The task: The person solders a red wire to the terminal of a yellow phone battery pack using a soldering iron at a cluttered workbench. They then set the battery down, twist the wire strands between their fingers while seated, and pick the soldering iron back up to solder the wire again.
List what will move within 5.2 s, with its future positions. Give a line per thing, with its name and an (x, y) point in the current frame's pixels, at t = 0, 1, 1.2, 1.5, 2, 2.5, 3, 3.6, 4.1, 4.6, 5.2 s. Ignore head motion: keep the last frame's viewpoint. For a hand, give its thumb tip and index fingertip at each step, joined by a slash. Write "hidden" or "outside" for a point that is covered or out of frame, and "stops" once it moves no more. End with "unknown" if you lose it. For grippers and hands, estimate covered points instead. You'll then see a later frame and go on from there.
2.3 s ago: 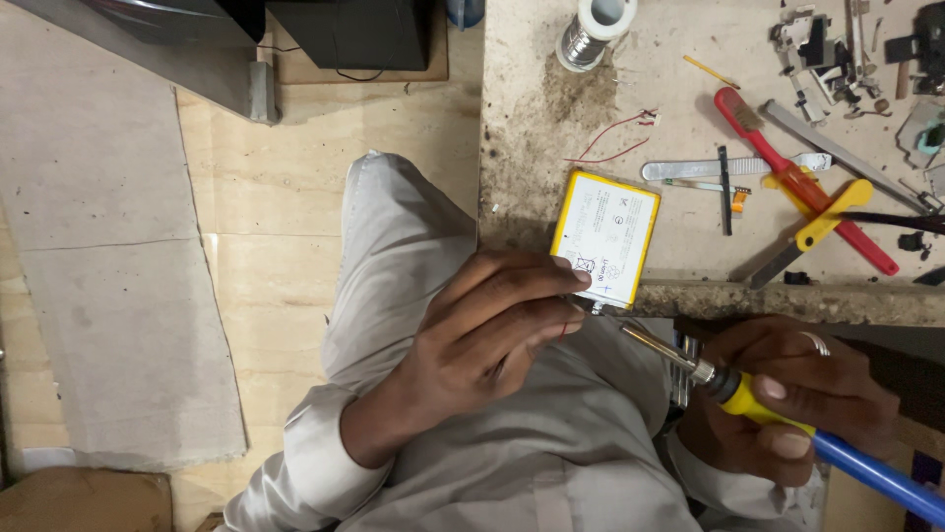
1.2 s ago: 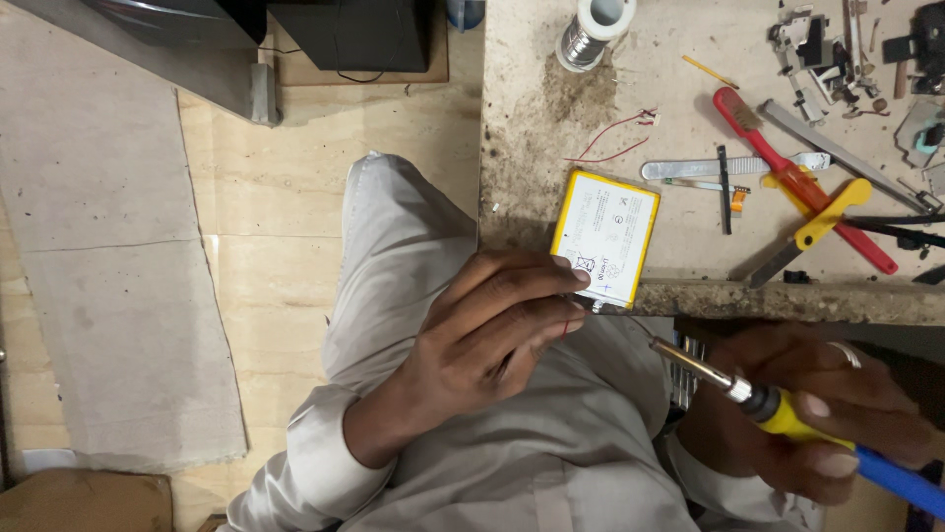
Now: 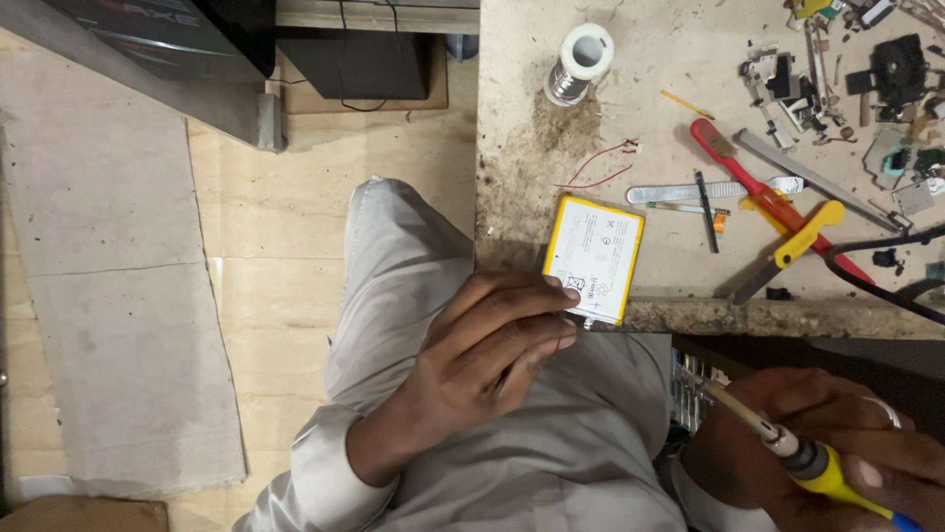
yellow and blue soldering iron: (821, 470) (830, 446) (831, 444) (826, 443) (824, 441) (818, 436) (815, 430) (692, 372) (666, 354) (676, 368) (775, 398)
left hand: (560, 336)/(562, 323) (561, 337)/(563, 322) (560, 336)/(565, 323) (558, 339)/(563, 323) (560, 340)/(563, 327) (561, 339)/(564, 326) (558, 343)/(561, 328) (572, 356)/(561, 332) (570, 350)/(562, 327) (558, 344)/(561, 329) (555, 342)/(561, 326)
right hand: (883, 519)/(833, 464) (870, 513)/(846, 440) (859, 503)/(838, 437) (864, 493)/(817, 428) (866, 504)/(814, 424) (851, 480)/(812, 409) (832, 493)/(805, 410) (664, 427)/(668, 372) (633, 378)/(641, 322) (627, 407)/(634, 369) (725, 399)/(772, 371)

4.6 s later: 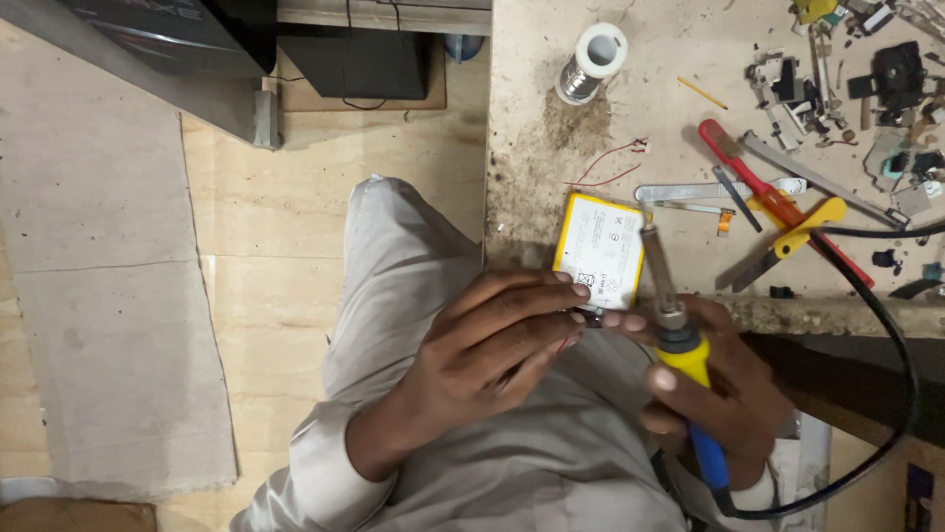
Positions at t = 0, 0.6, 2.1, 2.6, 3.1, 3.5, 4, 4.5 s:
yellow and blue soldering iron: (684, 358) (780, 387) hidden hidden hidden hidden hidden hidden
left hand: (567, 335)/(571, 319) (564, 333)/(572, 317) (505, 393)/(487, 338) (471, 380)/(456, 321) (498, 351)/(488, 309) (503, 367)/(495, 330) (551, 356)/(539, 326) (566, 354)/(556, 339)
right hand: (635, 397)/(644, 358) (730, 389)/(777, 361) unknown

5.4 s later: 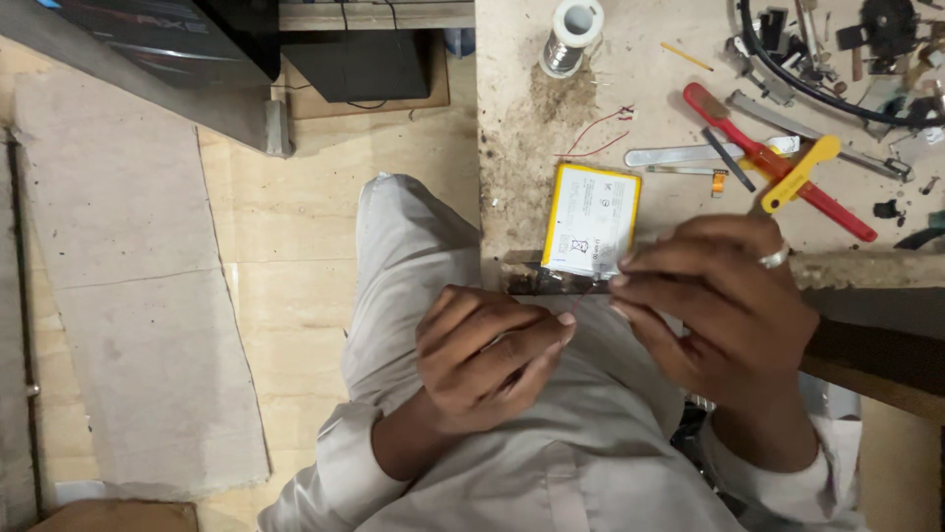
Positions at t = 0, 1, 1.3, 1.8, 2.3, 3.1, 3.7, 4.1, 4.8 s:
yellow-edged phone battery: (592, 222) (600, 213) (611, 208) (685, 232) (673, 239) (662, 241) (622, 266) (599, 268) (605, 277)
red battery lead wire: (571, 296) (571, 296) (571, 296) (777, 219) (751, 122) (727, 114) (678, 152) (647, 163) (704, 215)
left hand: (560, 329)/(563, 319) (514, 231)/(539, 193) (527, 225)/(564, 196) (629, 273)/(648, 205) (658, 224)/(667, 190) (655, 220)/(661, 185) (663, 245)/(670, 206) (651, 249)/(652, 229) (640, 271)/(641, 248)
right hand: (605, 293)/(617, 275) (659, 269)/(639, 251) (653, 266)/(637, 245) (715, 236)/(748, 227) (727, 221)/(743, 214) (720, 214)/(727, 203) (688, 234)/(699, 223) (660, 259)/(690, 219) (679, 251)/(659, 238)

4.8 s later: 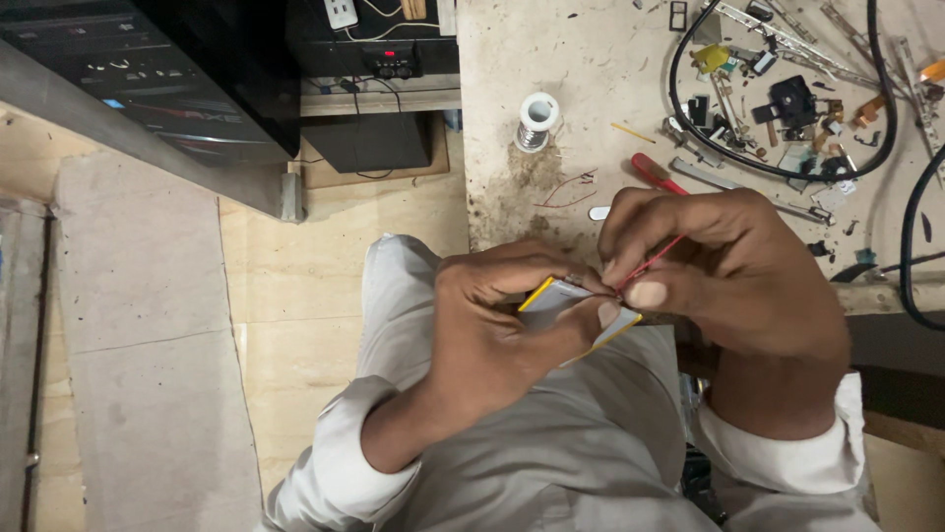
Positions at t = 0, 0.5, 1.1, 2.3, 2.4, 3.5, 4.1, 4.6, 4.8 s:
yellow-edged phone battery: (576, 313) (573, 319) (574, 317) (567, 314) (567, 302) (613, 273) stops
red battery lead wire: (653, 260) (658, 262) (635, 267) (612, 233) (617, 255) (634, 354) stops
left hand: (604, 308)/(602, 288) (599, 305)/(595, 290) (599, 302)/(597, 288) (578, 309)/(577, 283) (579, 315)/(579, 289) (509, 239)/(510, 219) (502, 215)/(500, 190) (470, 255)/(468, 229) (467, 258)/(469, 231)
right hand: (633, 289)/(617, 280) (650, 273)/(648, 264) (709, 263)/(715, 220) outside (638, 378)/(679, 315) (652, 319)/(656, 307) (686, 247)/(681, 221) (612, 173)/(602, 160) (612, 175)/(607, 161)

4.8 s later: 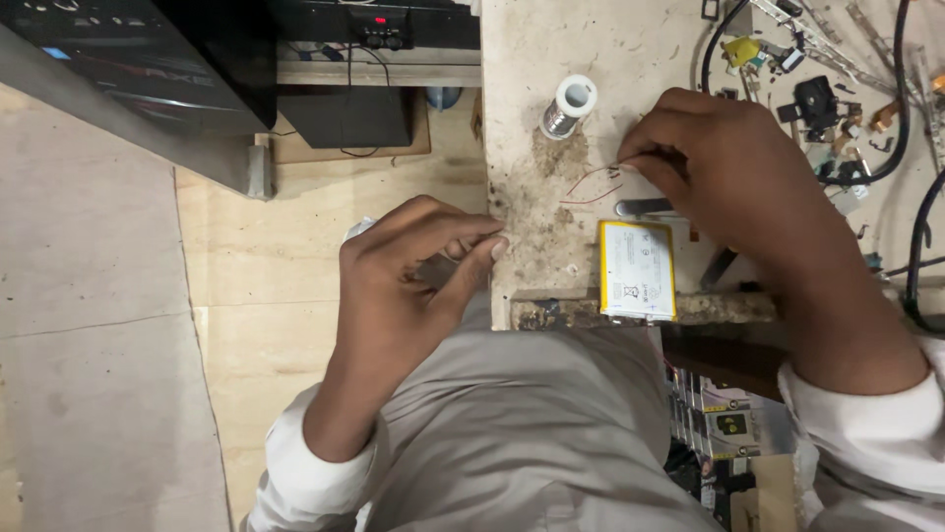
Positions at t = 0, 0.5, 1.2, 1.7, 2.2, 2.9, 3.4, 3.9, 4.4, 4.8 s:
thin red wire piece: (594, 185) (594, 195) (609, 303) (622, 402) (592, 441) (596, 447) (593, 421) (580, 423) (586, 420) (577, 407)
left hand: (491, 250)/(496, 222) (511, 245)/(513, 215) (557, 279)/(555, 220) (608, 427)/(603, 400) (582, 443)/(582, 434) (585, 452)/(585, 440) (571, 428)/(568, 409) (551, 424)/(564, 398) (559, 426)/(570, 404) (554, 415)/(562, 398)
right hand: (634, 167)/(631, 153) (630, 189)/(631, 174) (650, 224)/(662, 208) (643, 422)/(649, 383) (599, 468)/(626, 427) (591, 457)/(607, 434) (615, 414)/(626, 408) (623, 408)/(633, 412) (623, 407)/(630, 402) (607, 400)/(613, 392)

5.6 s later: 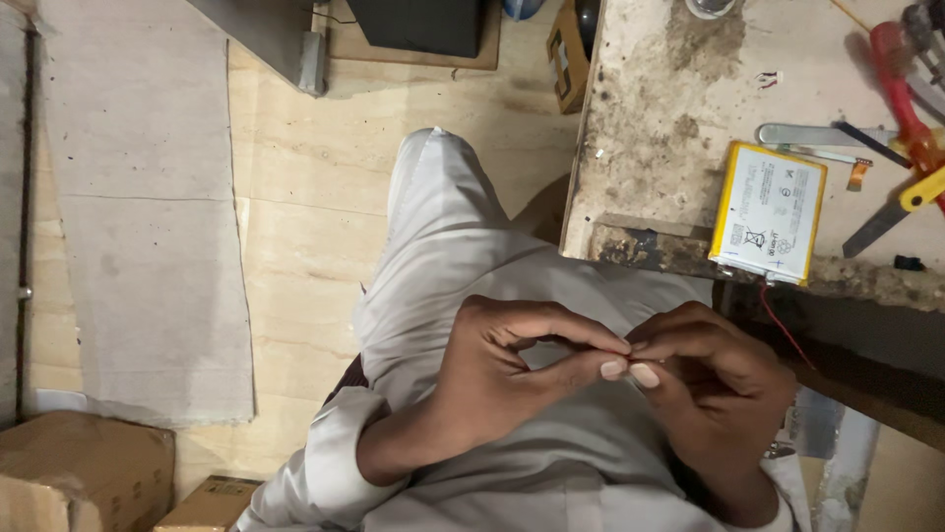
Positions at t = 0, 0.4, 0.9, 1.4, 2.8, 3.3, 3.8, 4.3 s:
thin red wire piece: (631, 356) (624, 356) (609, 354) (583, 348) (537, 306) (522, 303) (530, 308) (531, 314)
left hand: (608, 359)/(615, 345) (606, 362)/(607, 349) (594, 366)/(596, 345) (562, 341)/(563, 330) (516, 307)/(515, 303) (507, 298)/(502, 298) (507, 305)/(510, 298) (511, 309)/(510, 307)
right hand: (635, 360)/(643, 346) (624, 361)/(639, 342) (615, 351)/(628, 339) (584, 349)/(607, 337) (544, 314)/(539, 307) (534, 303)/(541, 295) (549, 320)/(533, 308) (548, 316)/(550, 307)

